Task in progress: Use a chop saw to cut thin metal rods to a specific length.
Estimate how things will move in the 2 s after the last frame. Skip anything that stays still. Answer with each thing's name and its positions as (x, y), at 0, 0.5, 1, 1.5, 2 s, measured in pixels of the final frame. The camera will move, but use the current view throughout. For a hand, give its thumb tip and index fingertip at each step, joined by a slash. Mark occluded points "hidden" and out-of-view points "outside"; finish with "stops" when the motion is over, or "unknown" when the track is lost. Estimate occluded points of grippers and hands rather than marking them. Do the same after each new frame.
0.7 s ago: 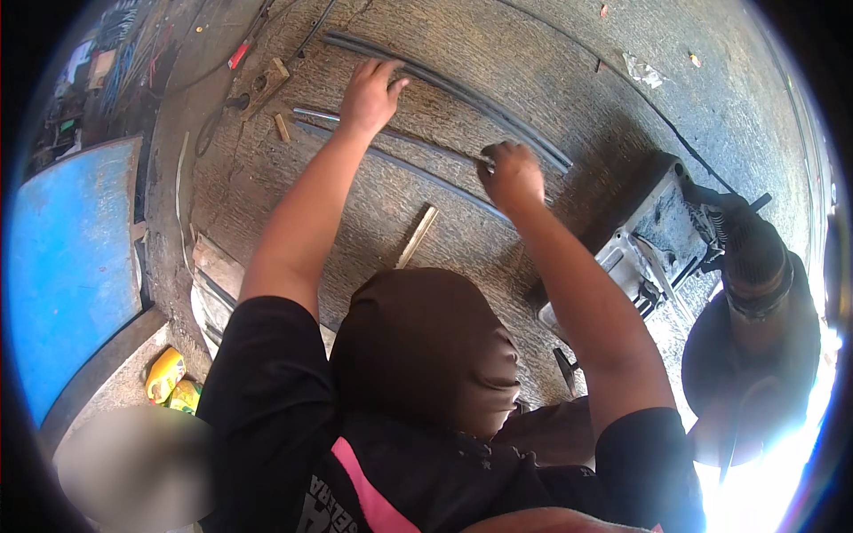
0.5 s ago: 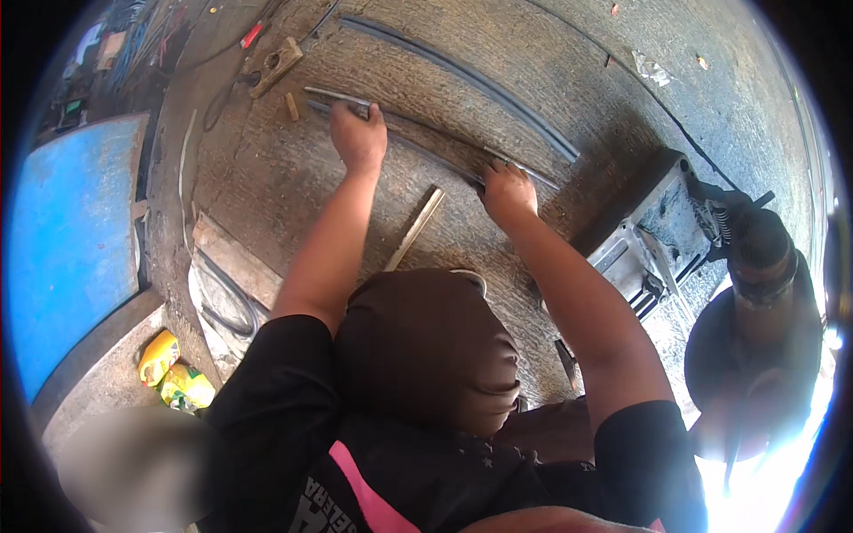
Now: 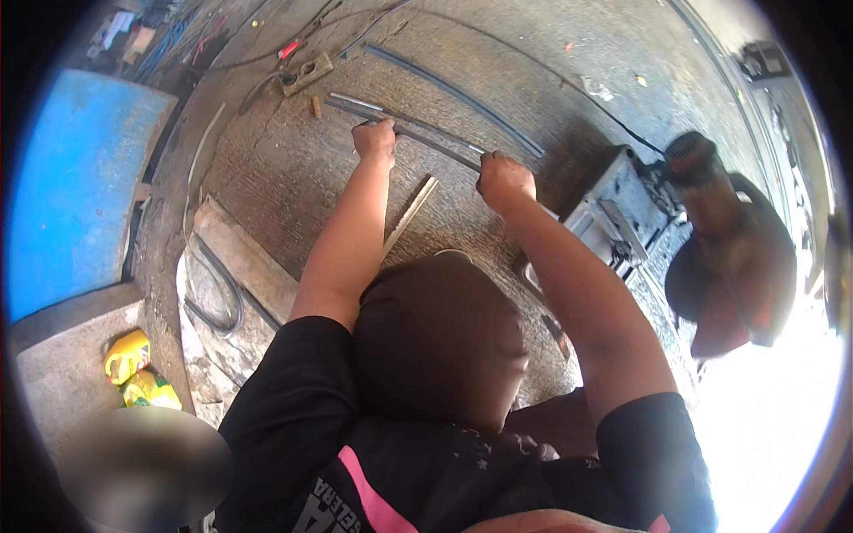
thin dark grey metal rod: (437, 147) (564, 164) (607, 147) (589, 166) (573, 168)
left hand: (388, 122)/(381, 123) (486, 81)/(492, 89) (573, 69)/(567, 68) (547, 99)/(547, 102) (528, 104)/(529, 104)
right hand: (489, 176)/(487, 170) (605, 222)/(618, 196) (609, 226)/(628, 204) (600, 219)/(615, 207) (587, 218)/(596, 205)

